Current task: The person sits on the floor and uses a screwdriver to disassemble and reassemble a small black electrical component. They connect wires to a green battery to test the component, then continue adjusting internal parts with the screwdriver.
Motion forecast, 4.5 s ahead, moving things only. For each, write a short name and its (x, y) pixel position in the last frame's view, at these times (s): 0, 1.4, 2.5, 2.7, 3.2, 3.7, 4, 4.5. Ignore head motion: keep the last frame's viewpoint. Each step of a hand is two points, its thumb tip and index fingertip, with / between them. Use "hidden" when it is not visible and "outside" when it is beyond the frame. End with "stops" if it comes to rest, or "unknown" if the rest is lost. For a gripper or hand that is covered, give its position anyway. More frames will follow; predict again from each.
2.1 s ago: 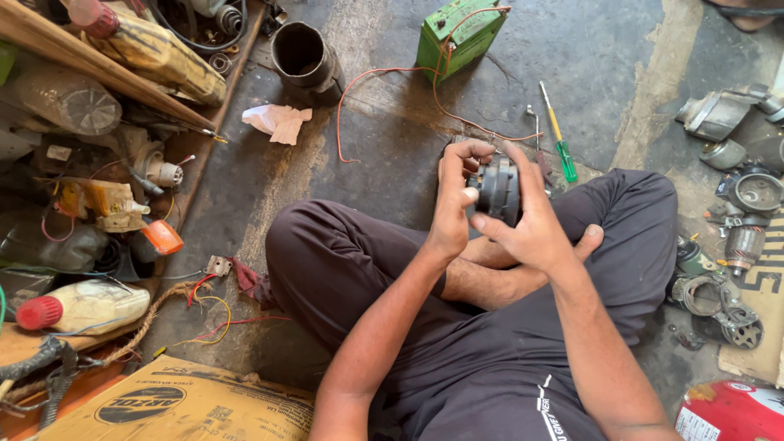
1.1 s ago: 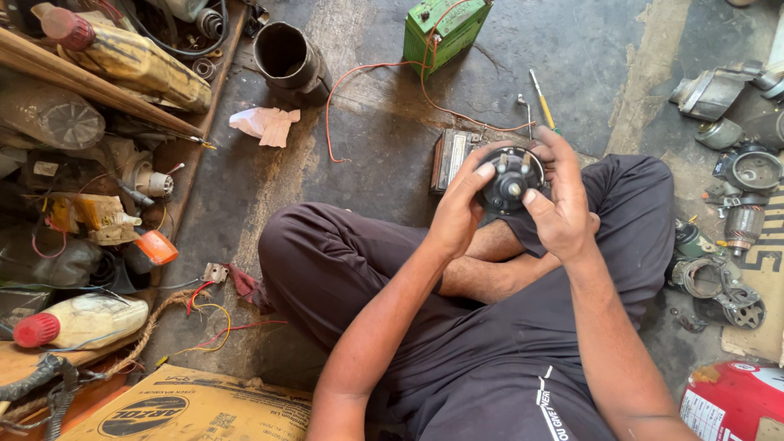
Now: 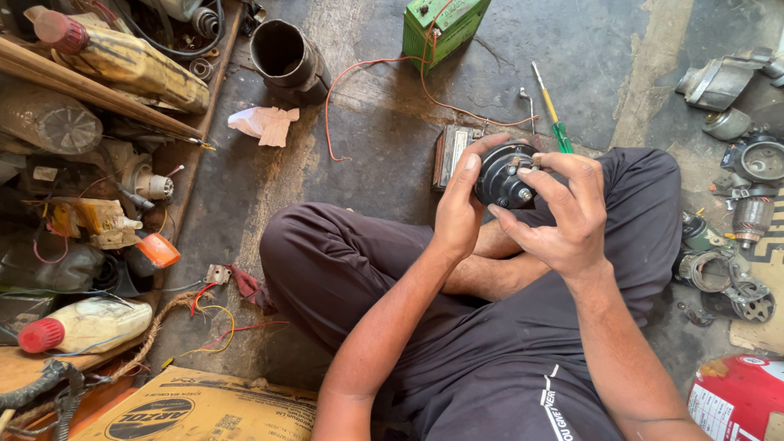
round black electric horn: (507, 176) (512, 178) (475, 131) (481, 134) (503, 155) (506, 164) (510, 167) (471, 142)
left hand: (471, 155)/(504, 138) (521, 198)/(511, 145) (492, 152)/(460, 94) (498, 157)/(469, 97) (515, 181)/(500, 113) (519, 190)/(504, 125) (519, 192)/(510, 128) (487, 154)/(461, 105)
right hand: (496, 206)/(525, 174) (514, 207)/(529, 164) (491, 122)/(503, 125) (494, 130)/(489, 119) (543, 128)/(540, 121) (528, 144)/(529, 134) (531, 147)/(532, 142) (549, 128)/(542, 124)

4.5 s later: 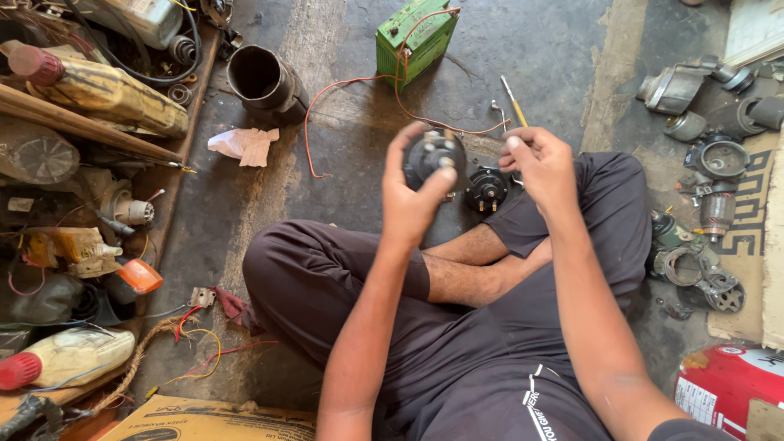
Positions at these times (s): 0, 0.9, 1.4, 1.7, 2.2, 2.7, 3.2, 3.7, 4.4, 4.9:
round black electric horn: (435, 162) (428, 155) (433, 156) (439, 165) (443, 168) (450, 175) (445, 178) (437, 172) (413, 168) (413, 167)
left hand: (451, 173)/(423, 127) (438, 167)/(410, 132) (452, 173)/(417, 122) (460, 182)/(426, 127) (462, 188)/(431, 130) (470, 194)/(445, 136) (452, 182)/(445, 140) (444, 179)/(429, 128) (426, 186)/(404, 133) (431, 184)/(399, 135)
right hand: (511, 141)/(505, 138) (454, 144)/(454, 136) (486, 147)/(483, 139) (474, 155)/(471, 147) (481, 157)/(479, 149) (482, 167)/(480, 158) (482, 178)/(482, 166) (507, 152)/(506, 133) (463, 131)/(463, 125) (453, 198)/(449, 187)

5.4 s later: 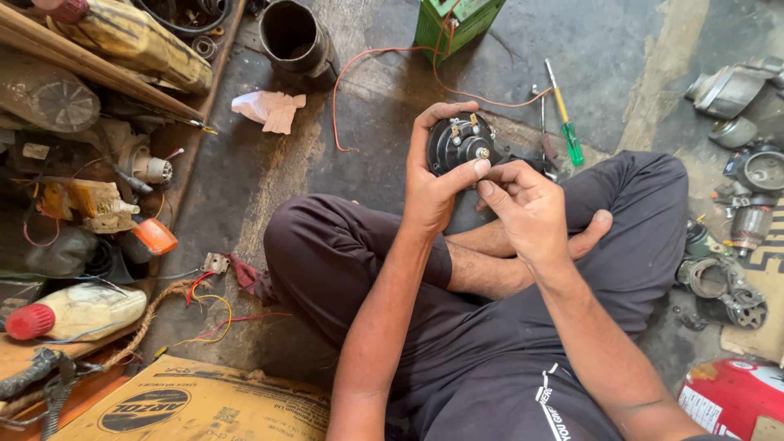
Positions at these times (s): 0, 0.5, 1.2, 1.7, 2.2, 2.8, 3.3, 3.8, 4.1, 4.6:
round black electric horn: (461, 147) (463, 146) (464, 148) (463, 144) (473, 145) (485, 146) (487, 138) (479, 150) (498, 157) (499, 172)
left hand: (484, 165)/(456, 109) (490, 165)/(458, 108) (466, 165)/(450, 105) (465, 164)/(447, 104) (471, 163)/(454, 104) (483, 162)/(469, 111) (484, 154)/(470, 104) (470, 159)/(447, 114) (485, 160)/(460, 116) (490, 172)/(467, 132)
right hand: (483, 185)/(482, 176) (481, 183)/(489, 179) (484, 178)/(493, 175) (487, 178)/(494, 169) (493, 179)/(505, 169) (501, 175)/(517, 167) (538, 124)/(540, 118) (471, 116)/(466, 112) (463, 116)/(460, 112) (522, 107)/(520, 107)

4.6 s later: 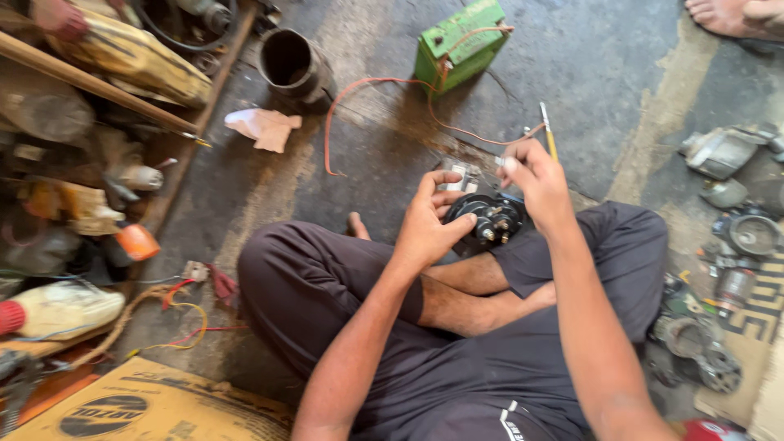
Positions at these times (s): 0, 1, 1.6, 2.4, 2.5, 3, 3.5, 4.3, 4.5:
round black electric horn: (480, 220) (465, 229) (460, 224) (458, 224) (458, 224) (461, 229) (445, 198) stops
screwdriver with green handle and yellow shaft: (554, 152) (554, 152) (554, 152) (554, 152) (554, 152) (554, 152) (541, 165) (532, 241) (529, 240)
left hand: (471, 219)/(455, 180) (469, 220)/(456, 187) (467, 219)/(455, 189) (468, 219)/(456, 192) (469, 219)/(455, 192) (467, 227)/(457, 195) (444, 189)/(436, 174) (464, 196)/(463, 182) (463, 195)/(462, 181)
right hand: (507, 164)/(505, 163) (470, 215)/(472, 207) (469, 211)/(474, 206) (467, 214)/(474, 207) (466, 214)/(472, 204) (474, 205)/(478, 205) (536, 199)/(555, 182) (554, 266)/(554, 245) (551, 264)/(552, 243)

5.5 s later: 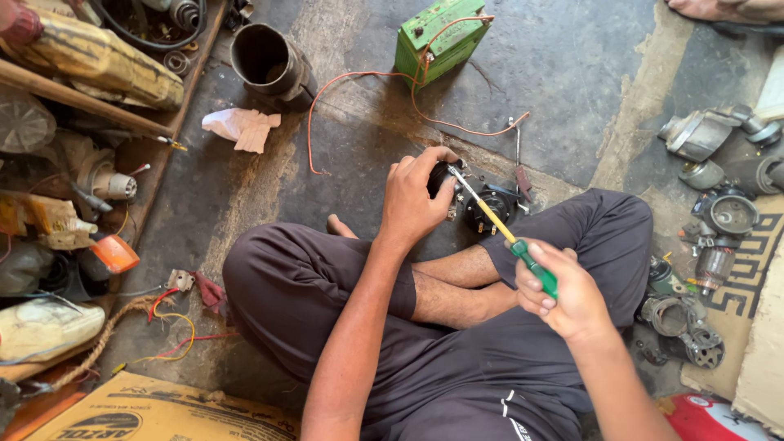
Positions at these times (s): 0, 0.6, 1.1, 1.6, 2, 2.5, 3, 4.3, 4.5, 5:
round black electric horn: (443, 181) (450, 182) (451, 185) (451, 186) (453, 186) (454, 190) (452, 189) (451, 194) (453, 198) (455, 202)
screwdriver with green handle and yellow shaft: (503, 230) (513, 231) (516, 236) (511, 243) (511, 238) (506, 247) (507, 249) (504, 249) (504, 252) (512, 262)
left hand: (454, 179)/(453, 158) (459, 186)/(453, 157) (461, 189)/(457, 162) (464, 193)/(462, 166) (464, 194)/(464, 166) (466, 198)/(467, 170) (464, 196)/(465, 170) (463, 201)/(466, 176) (464, 206)/(468, 180) (465, 209)/(471, 183)
right hand: (532, 249)/(512, 243) (544, 247)/(534, 254) (534, 255)/(527, 260) (536, 249)/(518, 273) (541, 255)/(533, 263) (529, 259)/(513, 278) (525, 259)/(505, 275) (527, 266)/(503, 267) (525, 273)/(512, 266) (528, 272)/(510, 268)

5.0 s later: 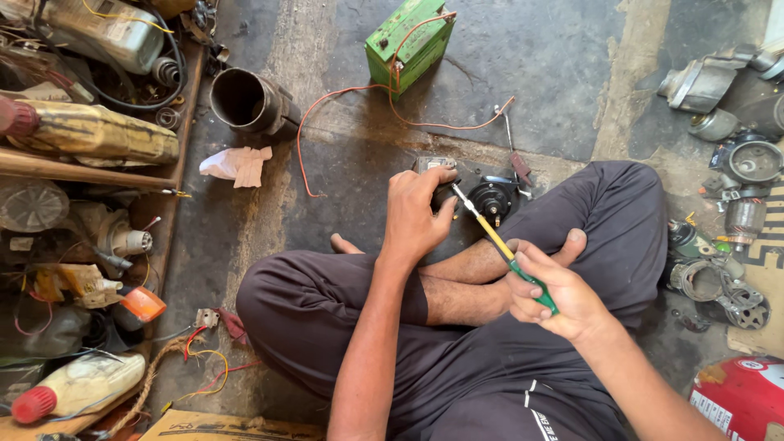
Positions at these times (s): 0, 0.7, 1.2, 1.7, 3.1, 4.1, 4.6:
round black electric horn: (441, 196) (438, 192) (431, 194) (426, 193) (431, 192) (439, 181) (439, 180)
screwdriver with green handle and yellow shaft: (502, 246) (514, 227) (509, 241) (495, 238) (493, 236) (499, 246) (496, 249)
left hand: (453, 201)/(452, 175) (444, 196)/(436, 165) (451, 201)/(429, 165) (440, 195)/(434, 168) (449, 200)/(439, 165) (456, 198)/(450, 161) (456, 195)/(452, 159)
right hand: (522, 252)/(503, 251) (532, 251)/(524, 239) (525, 270)/(523, 244) (510, 265)/(510, 240) (514, 260)/(520, 259) (520, 269)/(512, 276) (524, 264)/(505, 287)

